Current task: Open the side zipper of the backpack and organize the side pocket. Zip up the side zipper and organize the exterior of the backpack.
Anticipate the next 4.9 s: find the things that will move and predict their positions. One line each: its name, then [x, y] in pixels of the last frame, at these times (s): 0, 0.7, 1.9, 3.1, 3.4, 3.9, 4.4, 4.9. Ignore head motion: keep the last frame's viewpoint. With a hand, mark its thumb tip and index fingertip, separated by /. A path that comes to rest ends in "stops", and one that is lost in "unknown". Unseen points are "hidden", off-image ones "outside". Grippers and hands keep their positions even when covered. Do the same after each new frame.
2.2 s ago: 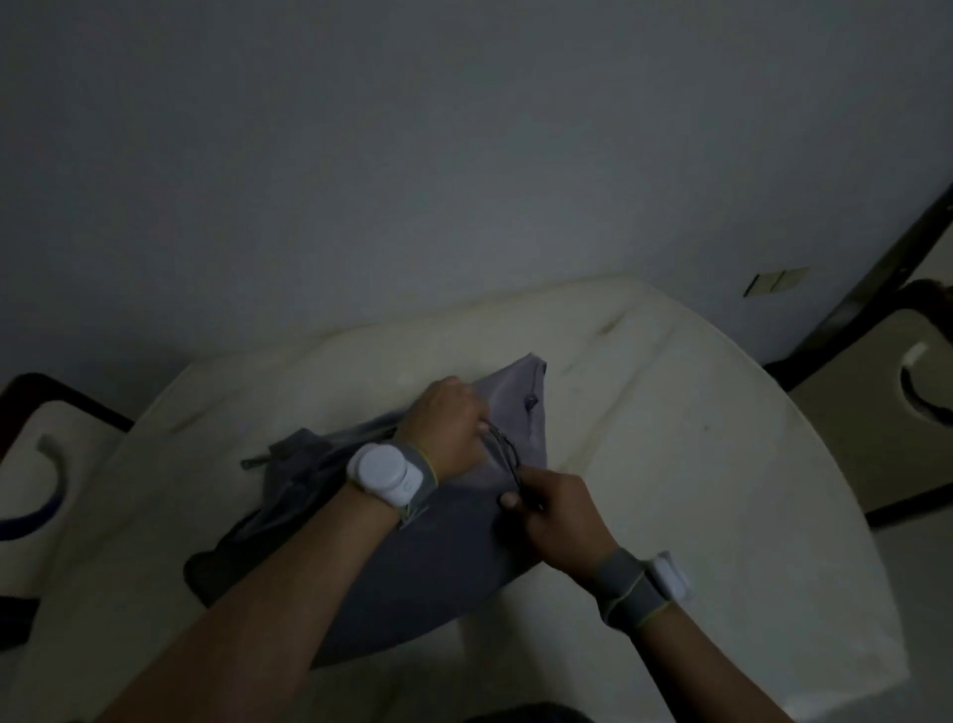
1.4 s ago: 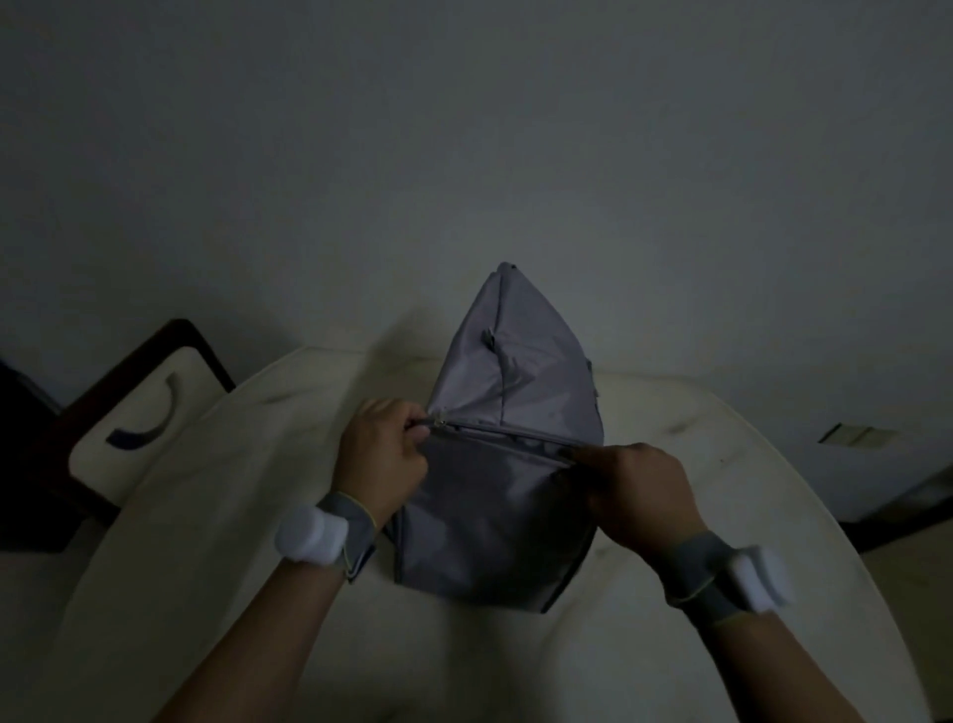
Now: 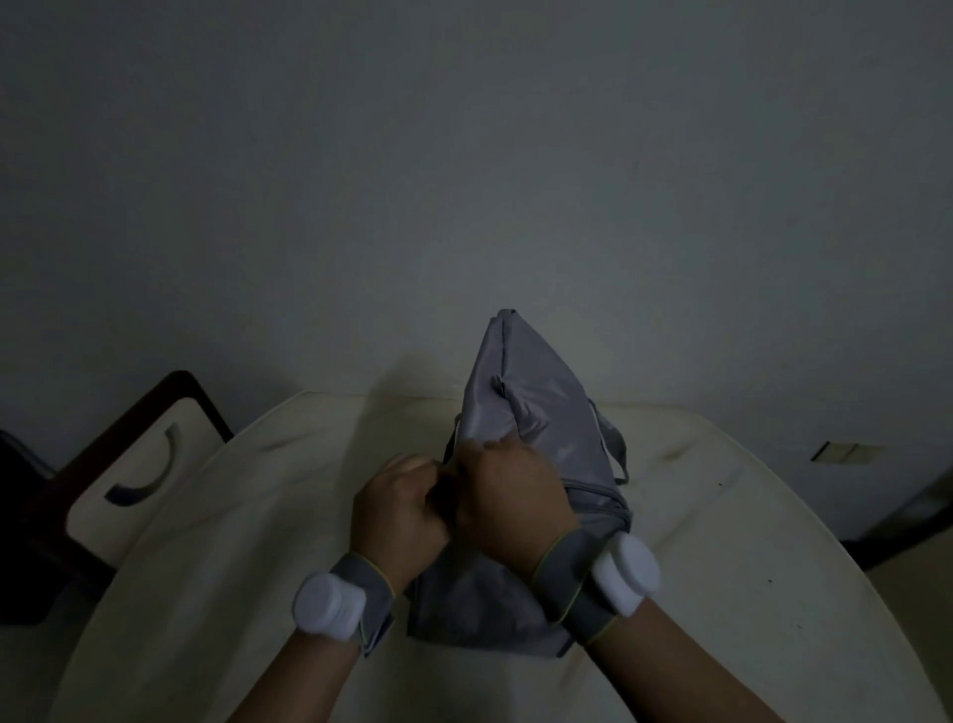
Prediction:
gray-purple fabric bag: [514, 489] [514, 492] [442, 477] [512, 594] [496, 605] [490, 604] [489, 604] [501, 594]
left hand: [445, 495]/[444, 499] [449, 500]/[452, 500] [446, 459]/[443, 426] [389, 581]/[376, 580] [365, 616]/[354, 623] [362, 592]/[355, 586] [368, 603]/[349, 611] [347, 611]/[354, 618]
right hand: [445, 493]/[471, 486] [455, 484]/[481, 505] [472, 571]/[475, 520] [477, 660]/[459, 588] [493, 659]/[502, 630] [574, 649]/[570, 629] [472, 589]/[476, 564] [353, 586]/[374, 571]

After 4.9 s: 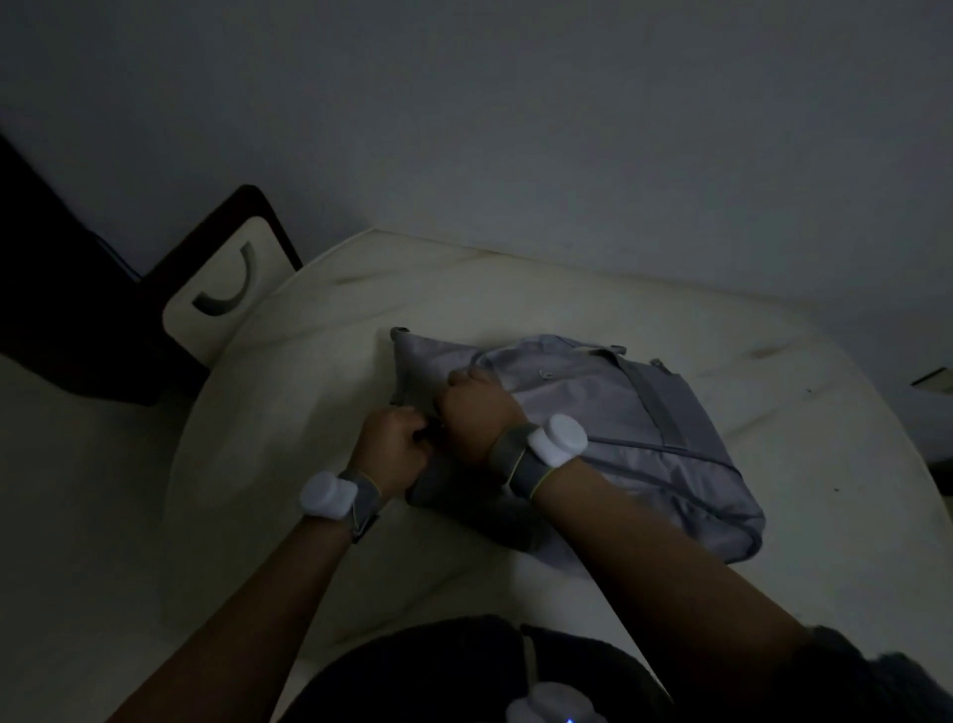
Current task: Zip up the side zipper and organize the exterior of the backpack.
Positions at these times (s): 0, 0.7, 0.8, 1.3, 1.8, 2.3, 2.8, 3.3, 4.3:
gray-purple fabric bag: [578, 452] [583, 450] [576, 451] [569, 449] [578, 441] [622, 427] [817, 276] [699, 370] [710, 386]
left hand: [426, 439]/[431, 446] [450, 423]/[446, 427] [450, 419]/[444, 420] [437, 422]/[428, 418] [701, 492]/[691, 469] [734, 429]/[725, 428] [797, 124]/[788, 120] [585, 390]/[584, 384] [611, 415]/[602, 415]
right hand: [432, 419]/[451, 409] [465, 392]/[477, 392] [517, 394]/[520, 395] [713, 468]/[723, 467] [722, 524]/[748, 513] [724, 475]/[723, 467] [921, 152]/[949, 164] [641, 415]/[663, 425] [643, 367]/[643, 378]

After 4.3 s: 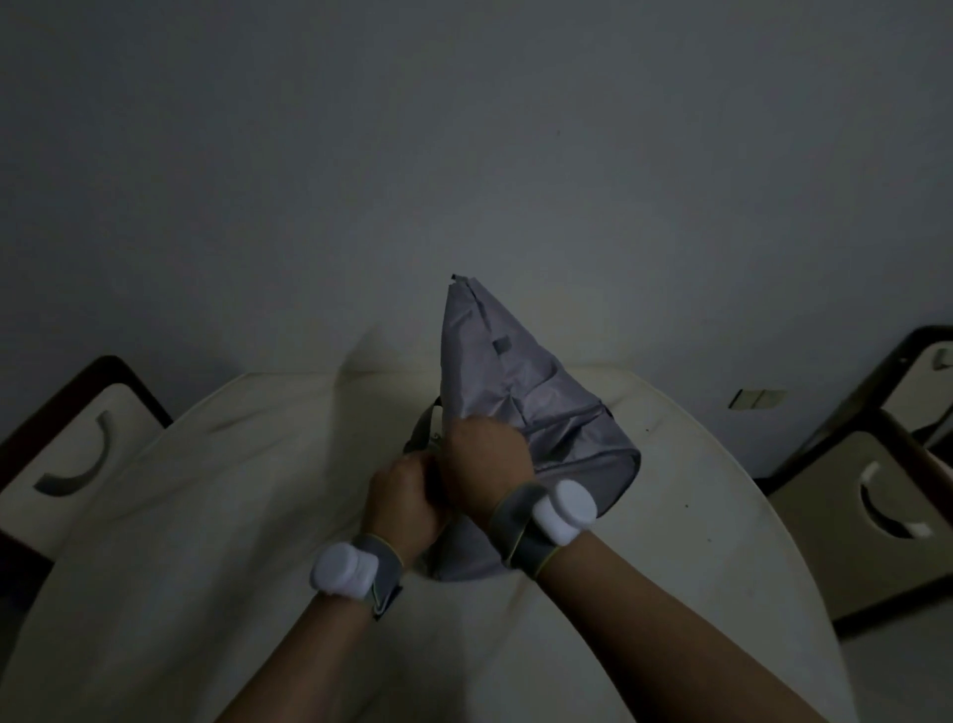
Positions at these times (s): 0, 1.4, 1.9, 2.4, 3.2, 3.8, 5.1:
gray-purple fabric bag: [509, 440] [474, 440] [373, 465] [283, 580] [279, 587] [290, 580] [375, 583]
left hand: [446, 483]/[440, 485] [477, 438]/[480, 433] [315, 463]/[304, 459] [157, 722]/[150, 686] [190, 689]/[200, 675] [183, 707]/[186, 698] [317, 570]/[294, 578]
right hand: [456, 437]/[461, 446] [515, 403]/[532, 421] [370, 486]/[375, 444] [225, 682]/[229, 658] [381, 511]/[379, 500] [410, 492]/[413, 493] [354, 650]/[365, 595]

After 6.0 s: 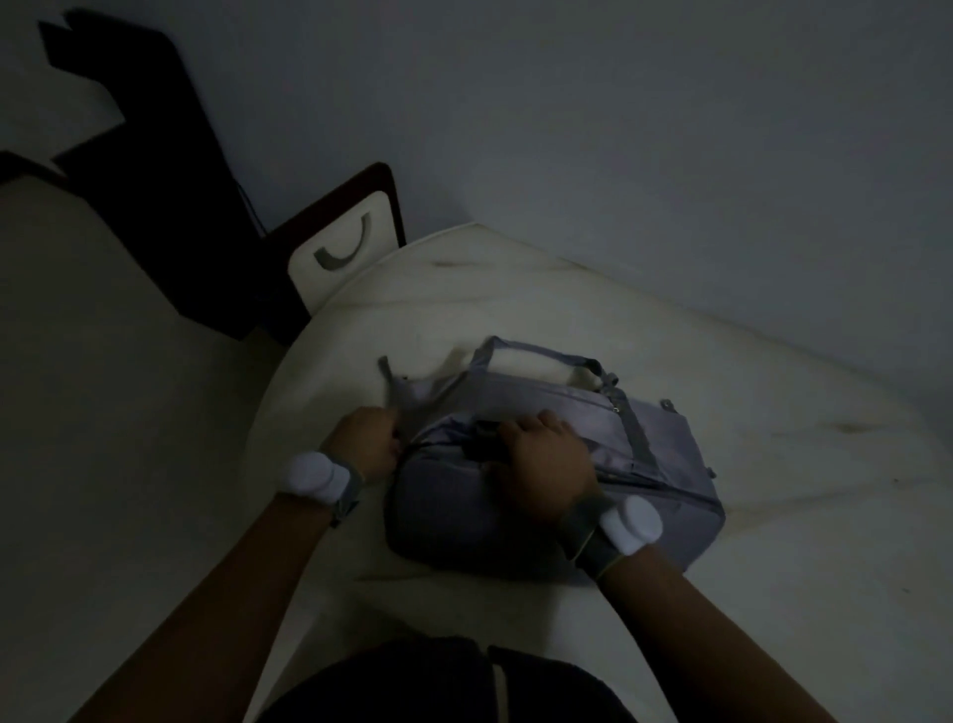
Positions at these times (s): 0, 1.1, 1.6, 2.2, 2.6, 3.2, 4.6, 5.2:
left hand: [397, 441]/[397, 438] [394, 462]/[393, 473] [385, 489]/[381, 494] [370, 480]/[378, 477] [412, 478]/[397, 493] [445, 452]/[445, 446] [412, 483]/[420, 473] [559, 499]/[565, 493]
right hand: [490, 463]/[500, 434] [491, 450]/[497, 440] [425, 448]/[432, 423] [385, 462]/[398, 454] [424, 419]/[435, 416] [445, 440]/[463, 444] [574, 458]/[579, 456] [699, 508]/[695, 512]

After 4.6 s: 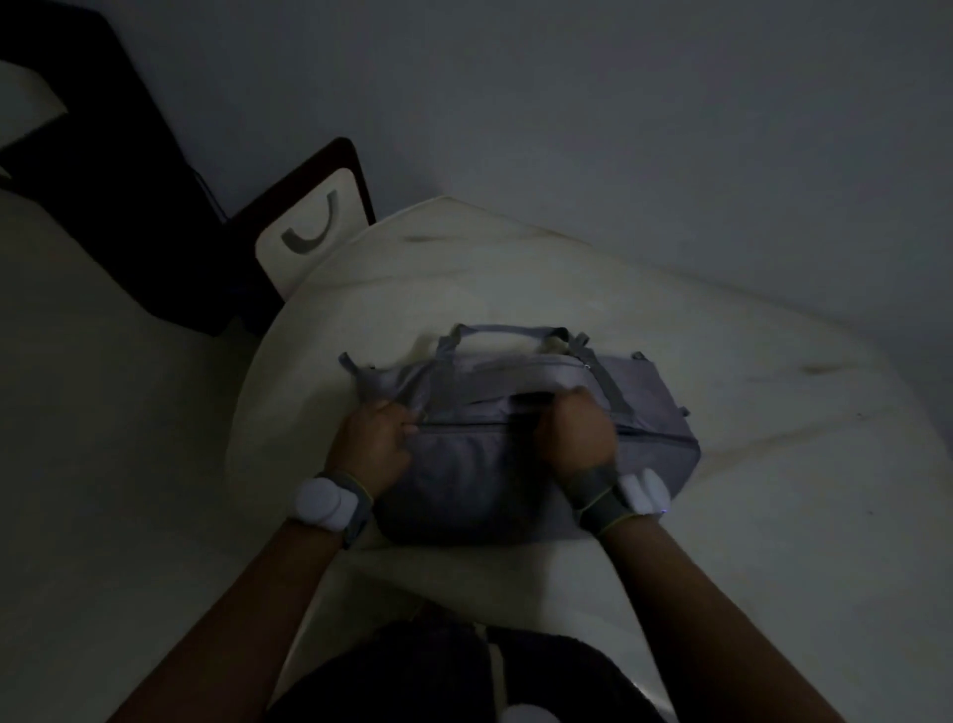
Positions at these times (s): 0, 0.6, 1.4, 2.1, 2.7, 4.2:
gray-purple fabric bag: [521, 444] [536, 438] [536, 444] [529, 445] [528, 446] [616, 402]
left hand: [396, 451]/[404, 441] [541, 454]/[546, 448] [553, 451]/[547, 453] [554, 459]/[546, 460] [549, 452]/[549, 450] [557, 312]/[530, 310]
right hand: [552, 413]/[557, 411] [674, 450]/[670, 454] [613, 453]/[625, 445] [633, 460]/[641, 463] [661, 456]/[665, 458] [726, 392]/[746, 391]

